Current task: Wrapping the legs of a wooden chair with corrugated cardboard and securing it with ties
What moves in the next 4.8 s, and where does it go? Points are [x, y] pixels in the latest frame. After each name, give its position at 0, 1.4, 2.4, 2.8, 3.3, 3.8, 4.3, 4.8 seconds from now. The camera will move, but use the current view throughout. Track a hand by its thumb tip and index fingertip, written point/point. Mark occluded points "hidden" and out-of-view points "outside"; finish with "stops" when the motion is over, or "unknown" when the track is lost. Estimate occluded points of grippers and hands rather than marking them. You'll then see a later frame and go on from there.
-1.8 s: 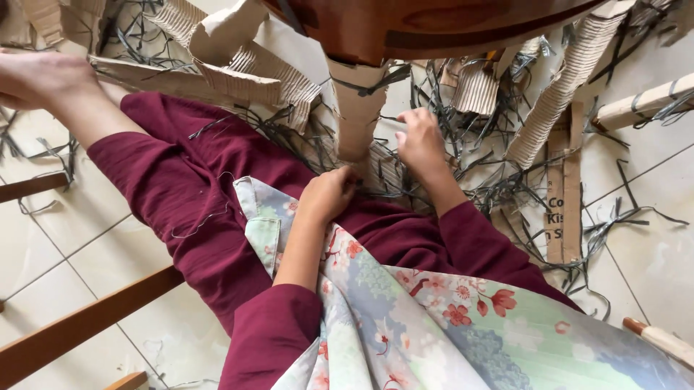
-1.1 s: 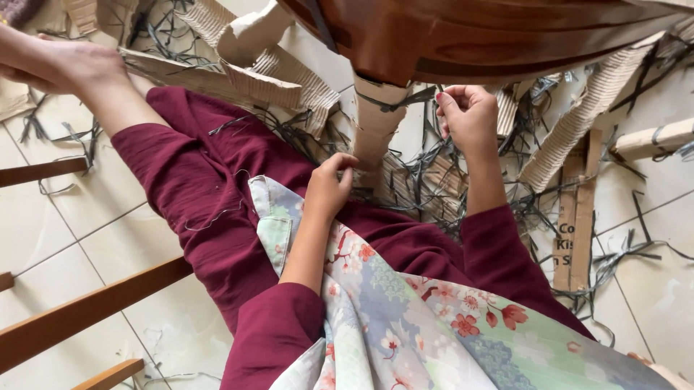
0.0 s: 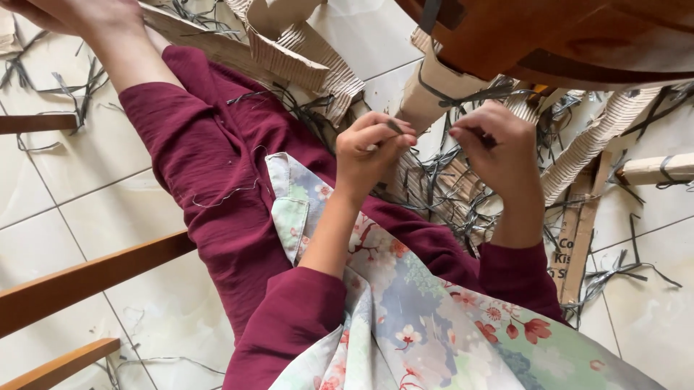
dark grey plastic tie: [418, 132] [421, 128] [420, 131] [400, 120] [434, 120] stops
left hand: [418, 137]/[413, 130] [417, 121]/[417, 111] [382, 114]/[404, 134] [384, 107]/[396, 131] [425, 123]/[429, 129] [432, 133]/[426, 120] stops
right hand: [450, 124]/[453, 128] [439, 133]/[425, 134] [445, 126]/[441, 129] [458, 102]/[460, 110] [459, 113]/[462, 119] [460, 127]/[462, 127] [430, 155]/[435, 151] [442, 125]/[446, 122]

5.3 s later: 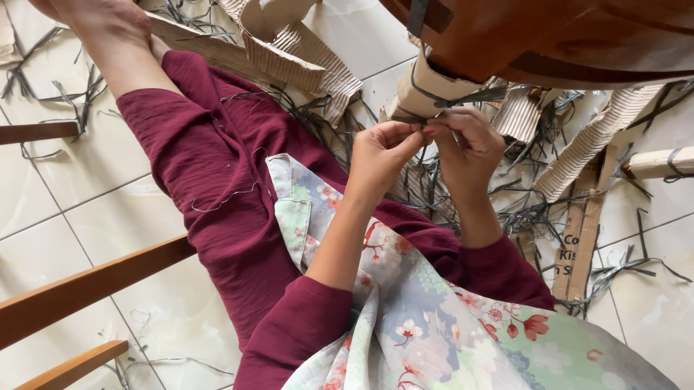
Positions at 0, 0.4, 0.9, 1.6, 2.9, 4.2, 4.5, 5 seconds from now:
left hand: [427, 135]/[425, 126] [412, 134]/[419, 127] [418, 134]/[416, 124] [399, 128]/[403, 127] [381, 158]/[382, 149] [377, 152]/[376, 138] [386, 156]/[379, 119] [380, 120]/[363, 84]
right hand: [427, 122]/[433, 123] [420, 133]/[425, 124] [430, 120]/[424, 128] [451, 112]/[439, 122] [434, 139]/[439, 141] [493, 107]/[492, 98] [486, 112]/[489, 110] [445, 90]/[443, 94]

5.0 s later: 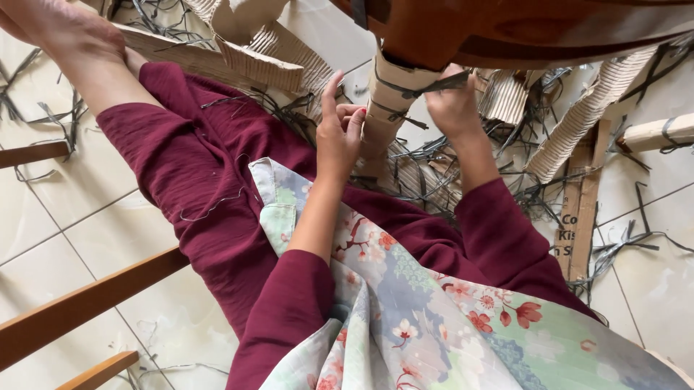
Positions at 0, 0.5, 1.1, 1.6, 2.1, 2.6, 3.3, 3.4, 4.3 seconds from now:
dark grey plastic tie: hidden hidden [430, 116] [387, 137] [387, 134] [378, 143] stops
left hand: [362, 114]/[341, 78] [360, 112]/[342, 80] [356, 118]/[351, 122] [384, 145]/[385, 144] [379, 137]/[387, 133] [385, 142]/[391, 136] [373, 129]/[369, 115] [376, 131]/[369, 111] [358, 141]/[370, 138]
right hand: [428, 77]/[426, 81] [414, 97]/[410, 103] [411, 115]/[411, 115] [388, 140]/[386, 140] [382, 146]/[382, 145] [384, 148]/[381, 142] [389, 138]/[378, 143] [384, 139]/[380, 143] [395, 145]/[392, 136]

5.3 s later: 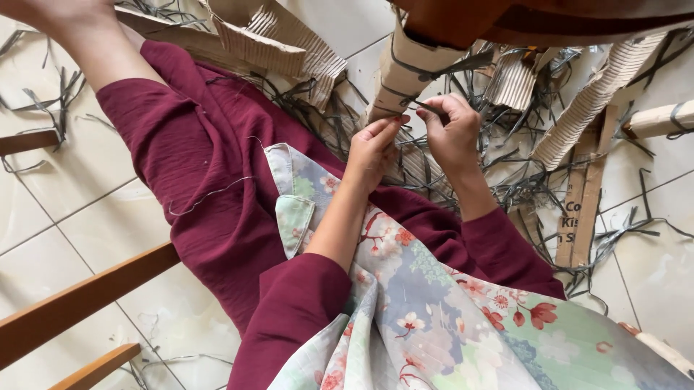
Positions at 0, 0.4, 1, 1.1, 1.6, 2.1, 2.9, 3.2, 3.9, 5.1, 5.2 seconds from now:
left hand: [398, 123]/[401, 116] [404, 124]/[405, 117] [403, 123]/[405, 116] [404, 123]/[404, 116] [406, 127]/[401, 118] [400, 130]/[397, 120] [399, 128]/[399, 119] [399, 128]/[398, 120] [397, 132]/[393, 124] [397, 132]/[400, 127] [399, 132]/[402, 130]
right hand: [414, 108]/[419, 110] [419, 128]/[422, 130] [425, 101]/[430, 103] [426, 105]/[430, 107] [405, 144]/[406, 142] [409, 122]/[408, 125] [403, 131]/[399, 126] [409, 128]/[405, 126] [398, 127]/[407, 122] [403, 130]/[403, 126] [404, 131]/[403, 127]

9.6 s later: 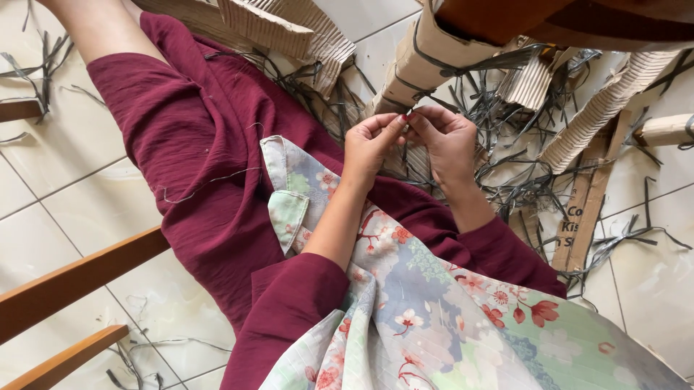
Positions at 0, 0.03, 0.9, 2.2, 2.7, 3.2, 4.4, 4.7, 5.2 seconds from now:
left hand: [404, 119]/[402, 115] [404, 121]/[402, 116] [399, 110]/[403, 111] [394, 117]/[402, 137] [402, 116]/[408, 122] [408, 118]/[414, 115] [394, 110]/[394, 108] [388, 112]/[388, 105] [402, 142]/[385, 101]

